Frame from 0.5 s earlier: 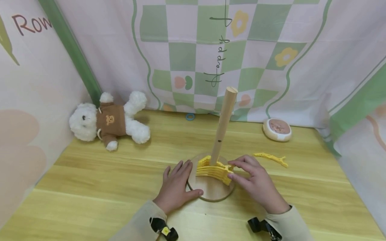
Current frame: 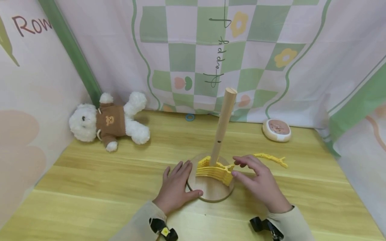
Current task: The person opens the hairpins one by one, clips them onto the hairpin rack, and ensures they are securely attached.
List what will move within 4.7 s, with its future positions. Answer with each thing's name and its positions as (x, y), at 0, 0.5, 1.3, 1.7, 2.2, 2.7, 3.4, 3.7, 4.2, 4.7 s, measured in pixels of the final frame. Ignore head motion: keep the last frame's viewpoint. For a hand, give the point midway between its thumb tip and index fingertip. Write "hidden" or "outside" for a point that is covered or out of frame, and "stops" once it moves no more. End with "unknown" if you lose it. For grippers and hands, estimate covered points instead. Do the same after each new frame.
yellow hair clip: (271, 158) (271, 158) (271, 158) (272, 159) (270, 159) (266, 158) (258, 157) (252, 157) (244, 160) (235, 165)
right hand: (241, 165) (253, 160) (277, 157) (288, 158) (289, 162) (284, 164) (278, 166) (273, 166) (265, 170) (257, 174)

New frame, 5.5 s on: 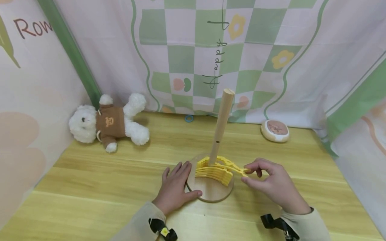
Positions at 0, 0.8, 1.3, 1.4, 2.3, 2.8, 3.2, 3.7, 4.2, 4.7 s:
yellow hair clip: (228, 165) (225, 165) (222, 165) (222, 165) (223, 164) (221, 164) (221, 163) stops
right hand: (250, 174) (248, 174) (245, 174) (245, 174) (245, 170) (244, 170) (242, 170) (242, 170) (240, 170) (239, 170)

